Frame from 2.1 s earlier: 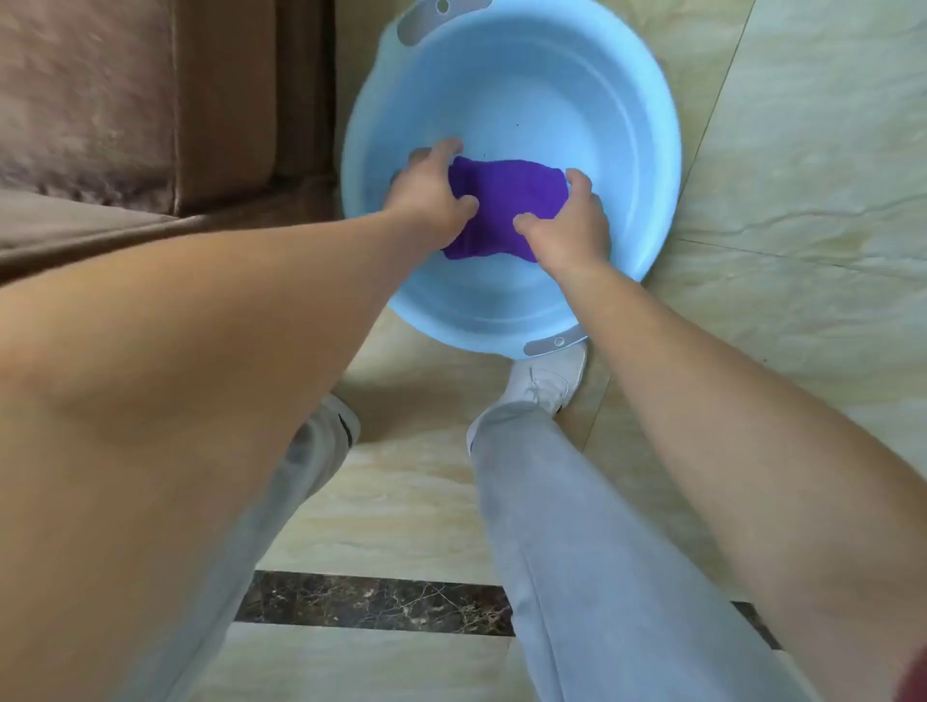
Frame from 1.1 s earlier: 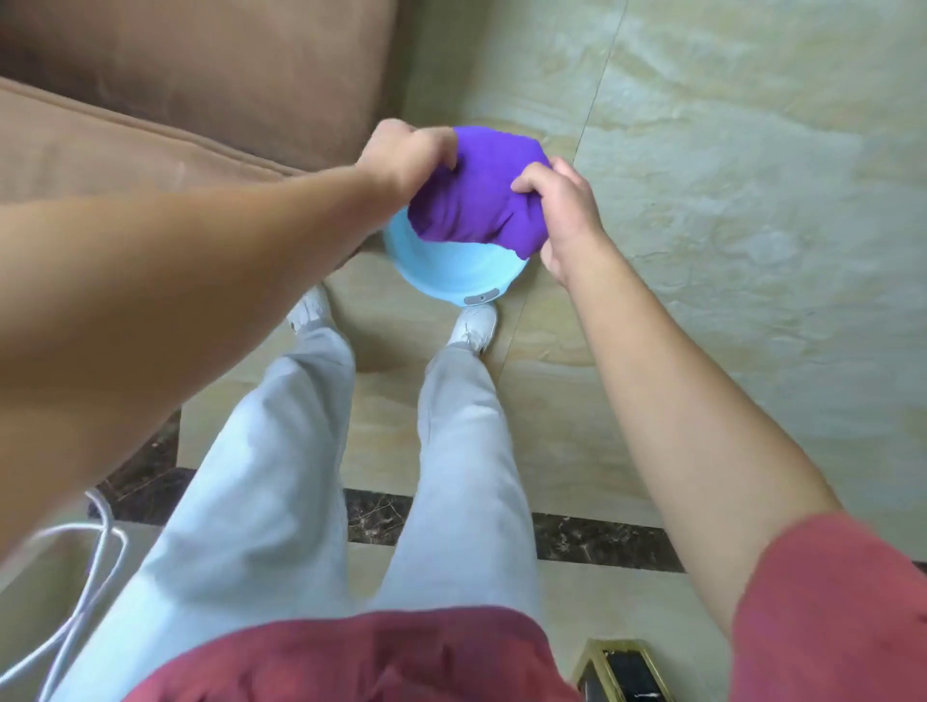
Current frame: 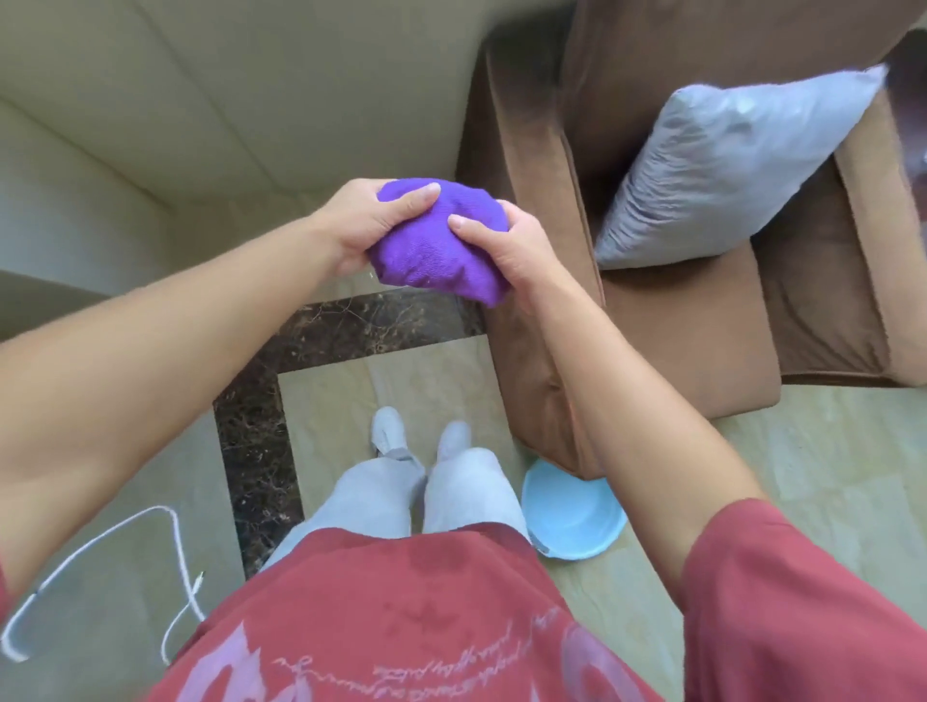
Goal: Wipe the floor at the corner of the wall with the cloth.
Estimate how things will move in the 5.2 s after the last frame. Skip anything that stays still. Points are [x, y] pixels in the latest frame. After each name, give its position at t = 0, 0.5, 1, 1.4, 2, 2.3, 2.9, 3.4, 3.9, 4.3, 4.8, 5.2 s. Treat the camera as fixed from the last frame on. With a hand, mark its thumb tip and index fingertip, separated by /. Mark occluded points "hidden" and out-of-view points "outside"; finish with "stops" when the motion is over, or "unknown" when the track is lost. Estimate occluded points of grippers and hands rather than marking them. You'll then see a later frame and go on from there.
purple cloth: [439, 240] [387, 186] [381, 217] [391, 209] [423, 189] [343, 198] [185, 219] [187, 242] [198, 308] [186, 332] [131, 346] [71, 356]
left hand: [437, 191]/[439, 197] [375, 168]/[370, 158] [368, 210]/[361, 202] [335, 231]/[324, 219] [313, 271]/[280, 249] [300, 280]/[270, 258] [253, 315]/[212, 315] [239, 343]/[198, 347] [245, 367]/[207, 376] [221, 378]/[189, 388] [160, 391]/[134, 406] [111, 413]/[90, 432]
right hand: [452, 225]/[466, 221] [392, 185]/[389, 172] [386, 213]/[395, 208] [400, 207]/[410, 186] [410, 200]/[424, 184] [335, 218]/[338, 195] [190, 244]/[181, 217] [209, 267]/[182, 244] [221, 332]/[187, 317] [207, 355]/[176, 336] [148, 370]/[123, 350] [92, 379]/[61, 360]

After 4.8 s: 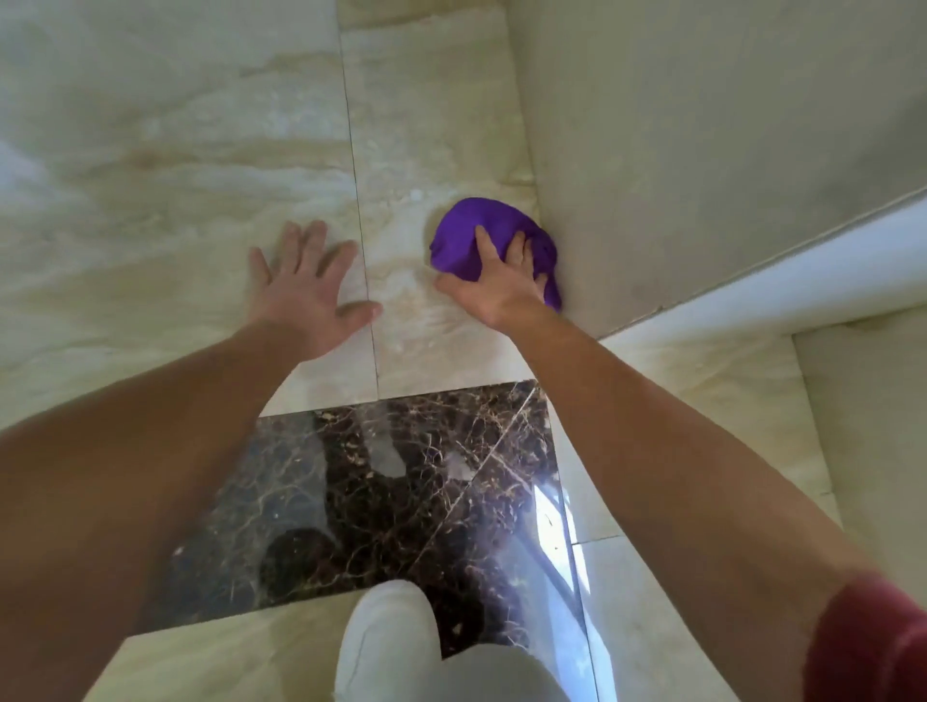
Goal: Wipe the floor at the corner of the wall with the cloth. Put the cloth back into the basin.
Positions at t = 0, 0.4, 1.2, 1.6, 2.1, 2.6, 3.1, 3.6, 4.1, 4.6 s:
purple cloth: [492, 246] [475, 132] outside outside outside [461, 25] [495, 237] [552, 433] outside outside
left hand: [378, 300]/[348, 239] [337, 194]/[301, 149] [306, 154]/[274, 106] [308, 154]/[275, 110] [306, 152]/[273, 110] [308, 150]/[278, 106] [309, 253]/[279, 197] [462, 432]/[417, 421] outside outside
right hand: [434, 277]/[482, 227] [420, 164]/[465, 115] [417, 4]/outside [348, 5]/outside outside [463, 58]/[461, 29] [497, 280]/[488, 238] [579, 446]/[558, 418] outside outside

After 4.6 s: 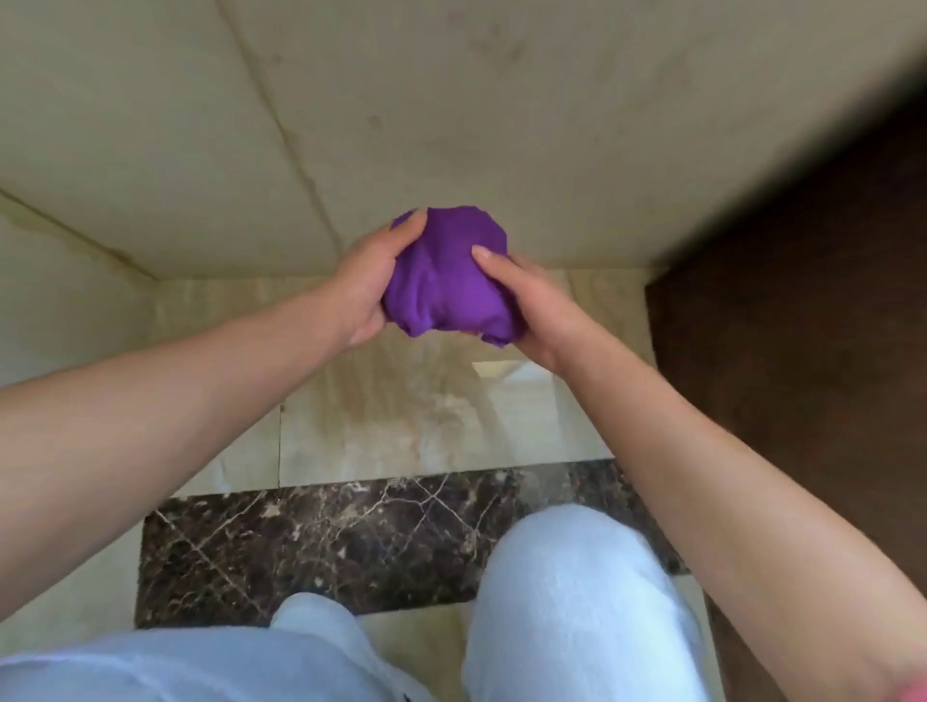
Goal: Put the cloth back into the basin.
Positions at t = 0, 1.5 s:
purple cloth: [450, 274] outside
left hand: [428, 221]/[442, 231] outside
right hand: [470, 253]/[465, 258] outside

